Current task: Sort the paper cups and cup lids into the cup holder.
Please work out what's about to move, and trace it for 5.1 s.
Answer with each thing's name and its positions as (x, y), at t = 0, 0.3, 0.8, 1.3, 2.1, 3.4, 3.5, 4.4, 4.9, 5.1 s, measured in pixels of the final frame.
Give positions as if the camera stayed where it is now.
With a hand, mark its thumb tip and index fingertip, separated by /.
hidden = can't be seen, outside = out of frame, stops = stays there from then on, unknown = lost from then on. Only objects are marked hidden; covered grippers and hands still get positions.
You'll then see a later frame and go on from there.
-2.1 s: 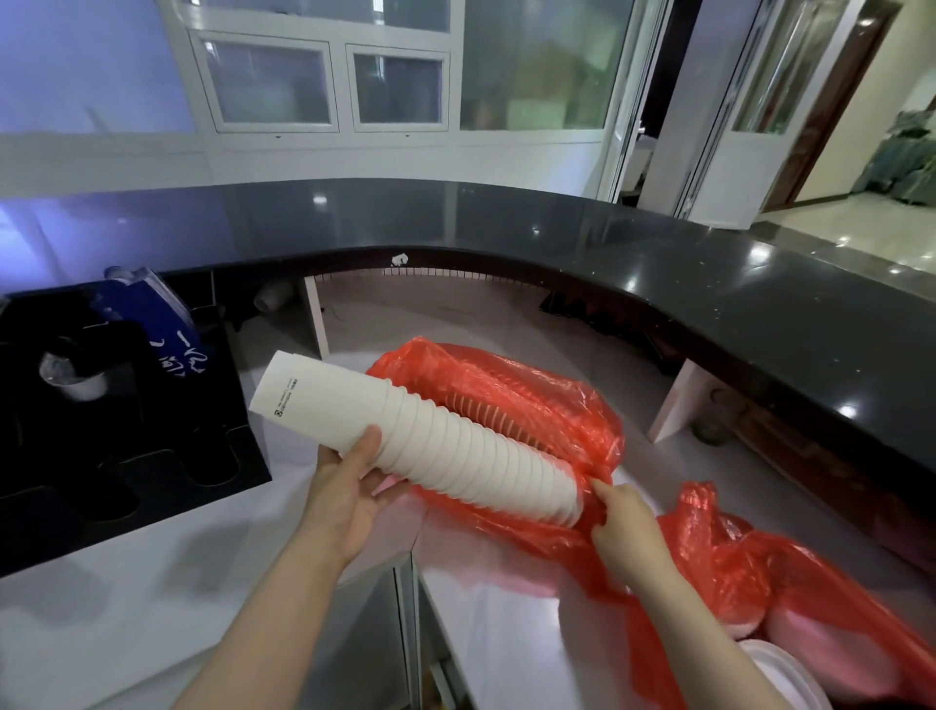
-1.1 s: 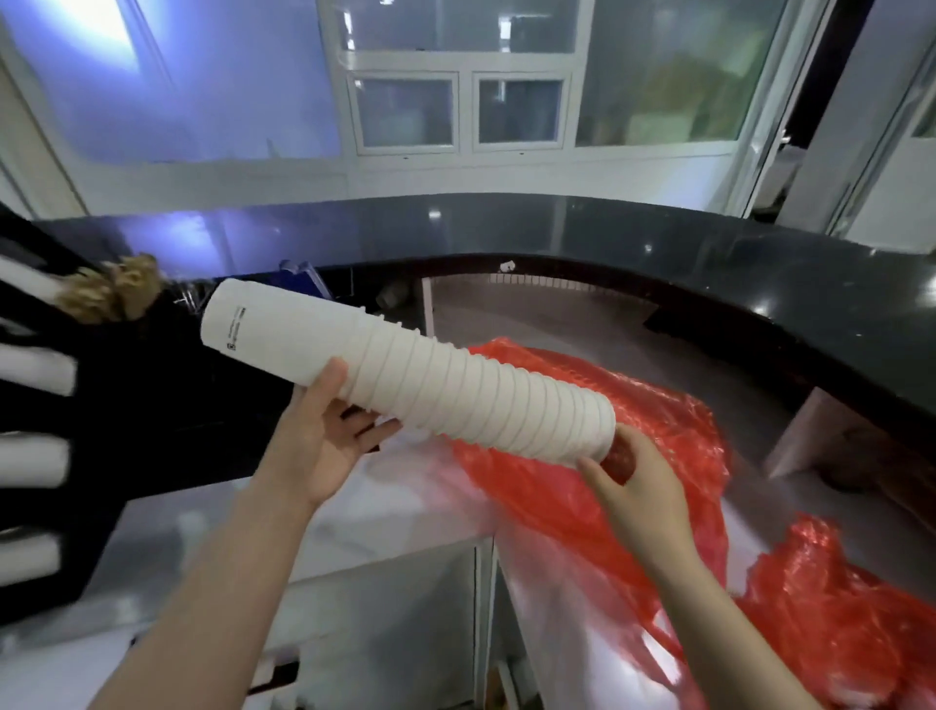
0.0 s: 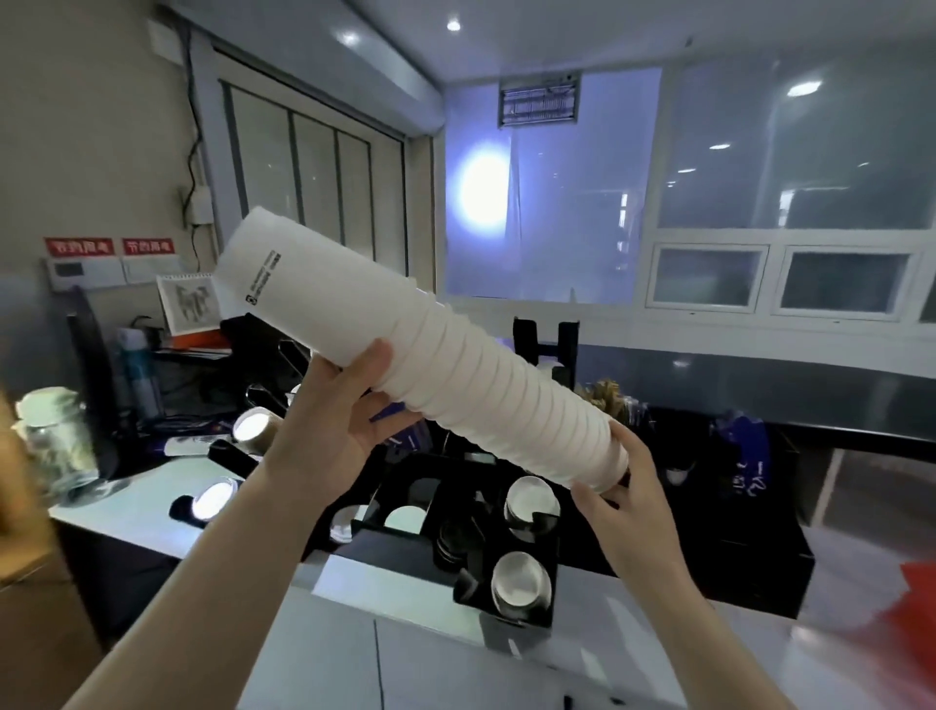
stack of white paper cups: (431, 359) (390, 330) (462, 241) (493, 260) (529, 291) (526, 293) (526, 293) hidden hidden hidden
long red plastic bag: (910, 629) (910, 629) (910, 629) (910, 629) (910, 629) (910, 629) (910, 629) (910, 629) outside outside
left hand: (390, 346)/(384, 312) (355, 320)/(347, 290) (454, 235)/(429, 211) (498, 255)/(473, 233) (537, 313)/(519, 275) (588, 401)/(611, 381) (633, 407)/(660, 387) outside outside outside
right hand: (571, 485)/(600, 417) (555, 460)/(575, 400) (565, 347)/(569, 319) (568, 361)/(556, 358) (564, 351)/(564, 382) (647, 448)/(634, 431) (689, 460)/(674, 442) outside outside outside

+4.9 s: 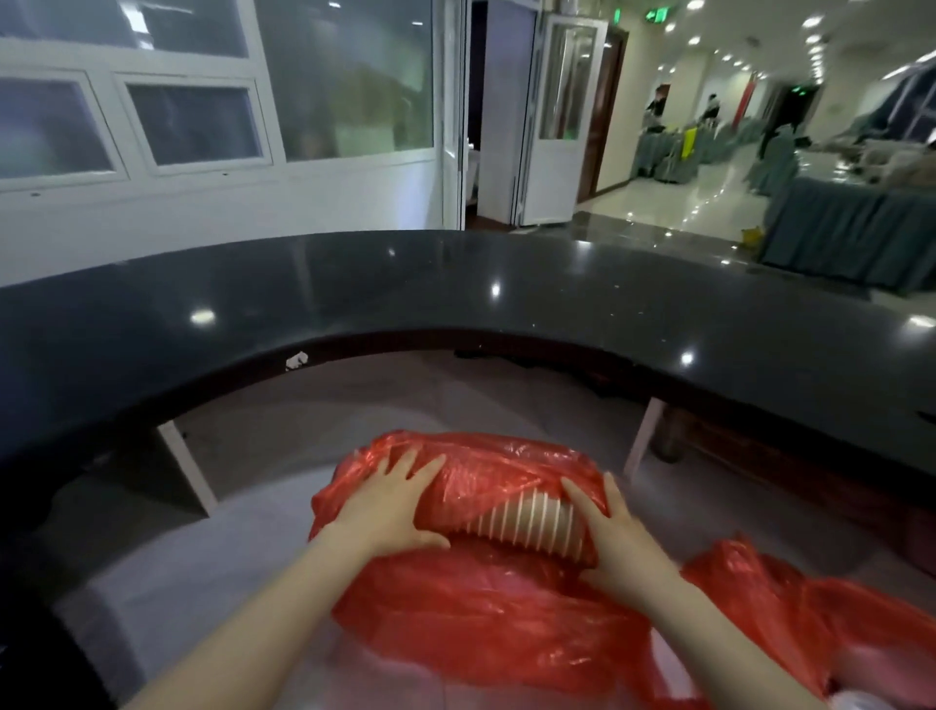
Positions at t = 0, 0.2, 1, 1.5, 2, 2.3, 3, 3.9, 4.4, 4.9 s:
stack of brown paper cups: (490, 512) (491, 504) (496, 519) (497, 506) (513, 513) (516, 507) (516, 490) (515, 522) (504, 492) (550, 420)
left hand: (448, 541)/(442, 449) (430, 521)/(440, 436) (427, 516)/(435, 444) (432, 517)/(444, 445) (433, 518)/(447, 468) (445, 526)/(450, 463) (369, 463)/(369, 462) (410, 504)/(407, 480) (422, 555)/(411, 475) (454, 491)/(412, 413)
right hand: (582, 571)/(562, 474) (579, 552)/(563, 466) (624, 557)/(622, 516) (599, 557)/(625, 513) (583, 585)/(622, 516) (604, 541)/(627, 521) (617, 521)/(630, 496) (622, 574)/(608, 541) (608, 487)/(609, 453) (694, 408)/(649, 364)

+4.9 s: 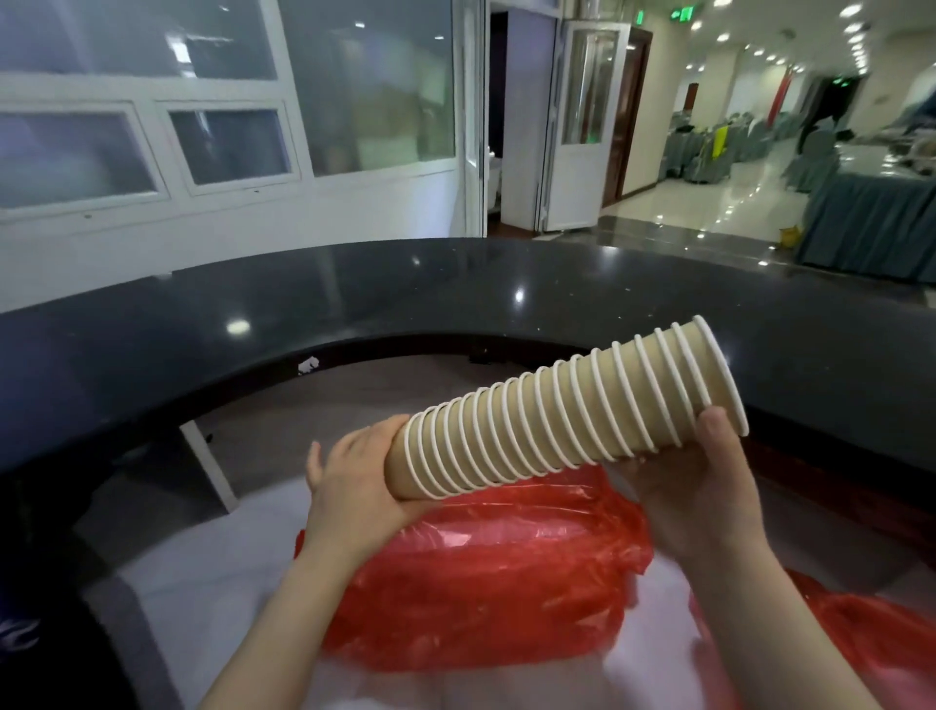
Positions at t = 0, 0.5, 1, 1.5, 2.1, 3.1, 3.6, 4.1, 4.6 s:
stack of brown paper cups: (541, 422) (541, 535) outside hidden hidden hidden hidden hidden hidden
left hand: (449, 492)/(410, 415) (373, 631)/(257, 540) unknown
right hand: (681, 408)/(642, 365) (741, 487)/(641, 427) (546, 623)/(420, 579) unknown

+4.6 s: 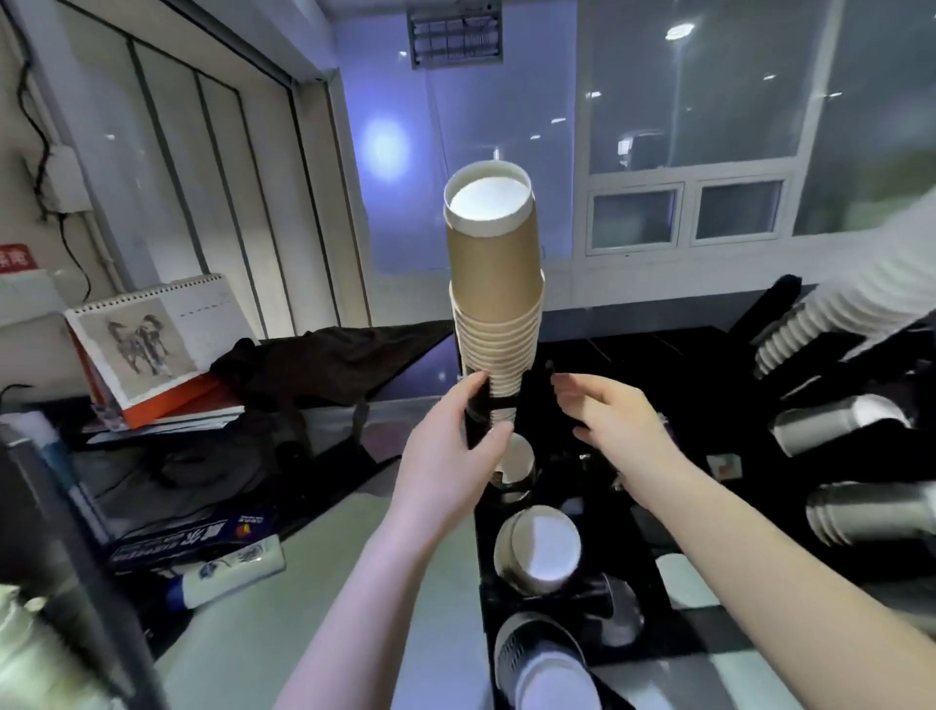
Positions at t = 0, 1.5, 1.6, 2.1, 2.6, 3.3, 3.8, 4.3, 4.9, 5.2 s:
left hand: (508, 423)/(491, 366) outside outside outside outside unknown

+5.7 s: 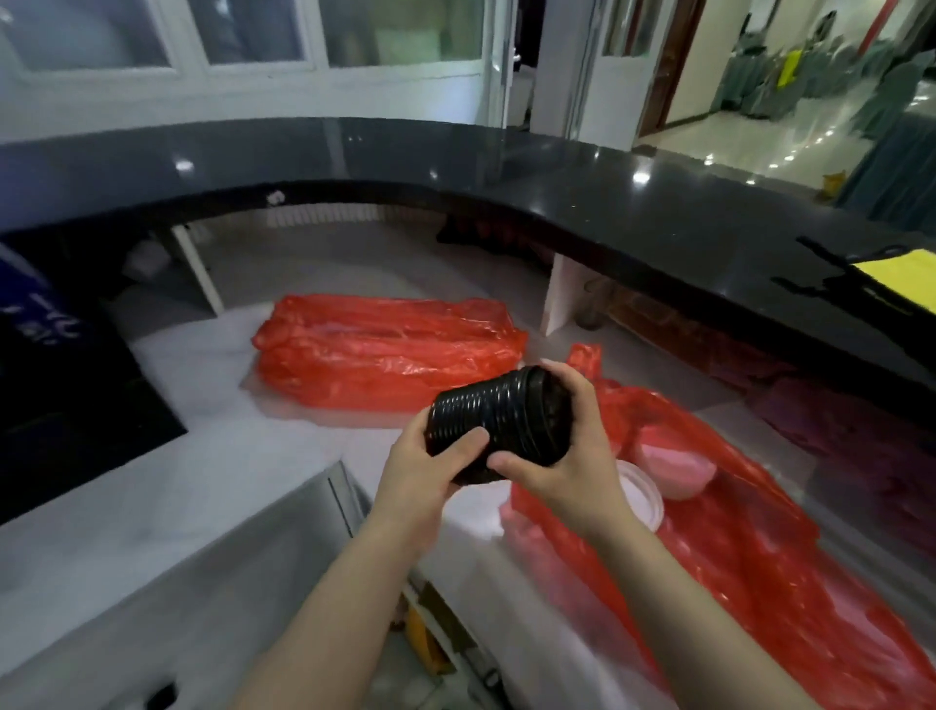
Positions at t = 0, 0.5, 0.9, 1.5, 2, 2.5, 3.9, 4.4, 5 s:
stack of black cup lids: (497, 423) (191, 552) (72, 516) (27, 338) (46, 334) (59, 334) (64, 362) (64, 362) hidden
left hand: (486, 435)/(472, 409) (154, 587)/(139, 548) (12, 558)/(8, 522) outside (43, 386)/outside (42, 397)/(10, 364) (17, 386)/outside (121, 391)/(107, 335) (470, 412)/(478, 358)
right hand: (488, 455)/(539, 361) (213, 559)/(210, 451) (84, 558)/(85, 418) (20, 373)/(36, 268) (68, 375)/(21, 269) (90, 382)/(41, 290) (72, 390)/(56, 313) (248, 374)/(240, 346) (596, 415)/(584, 403)

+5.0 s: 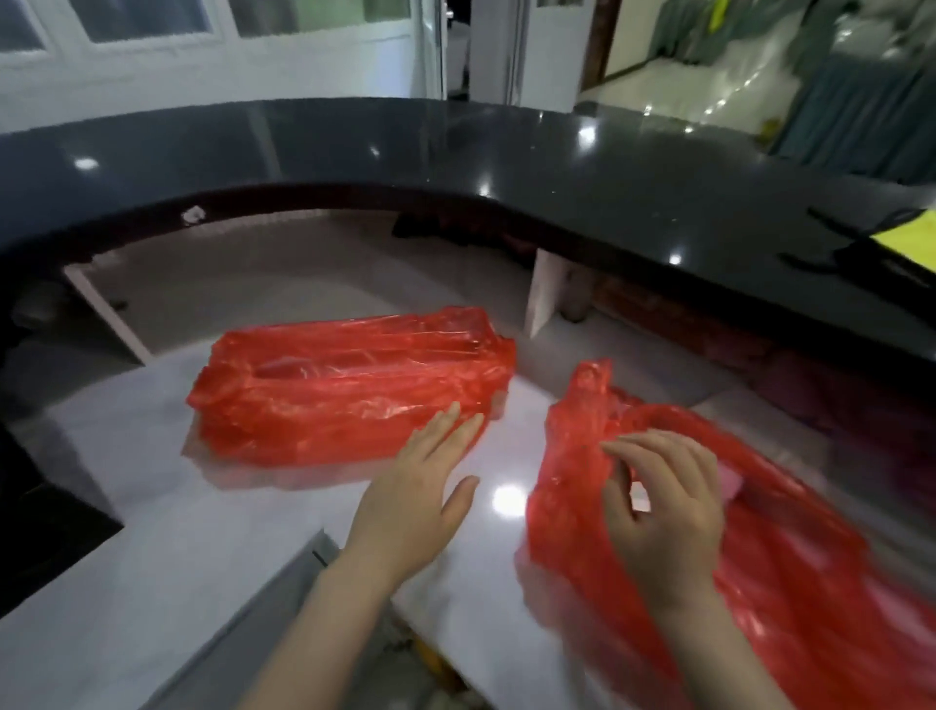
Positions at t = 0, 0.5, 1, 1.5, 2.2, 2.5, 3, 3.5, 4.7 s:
stack of white cup lids: hidden (743, 459) (743, 459) (704, 433) (701, 441) (706, 465) (683, 489) (691, 484) (742, 469)
red plastic bag with handles: (724, 549) (724, 549) (719, 553) (707, 536) (717, 548) (722, 519) (732, 502) (747, 509) (719, 490)
left hand: (476, 468)/(479, 404) (660, 507)/(665, 461) (620, 502)/(629, 418) (613, 506)/(607, 399) (615, 528)/(610, 416) (638, 511)/(593, 408) (622, 511)/(589, 417) (620, 451)/(598, 410) (584, 485)/(567, 401)
right hand: (628, 459)/(611, 443) (776, 525)/(748, 506) (689, 480)/(686, 441) (666, 471)/(658, 420) (680, 463)/(688, 435) (691, 521)/(700, 483) (682, 559)/(684, 529) (698, 495)/(691, 471) (636, 477)/(639, 454)

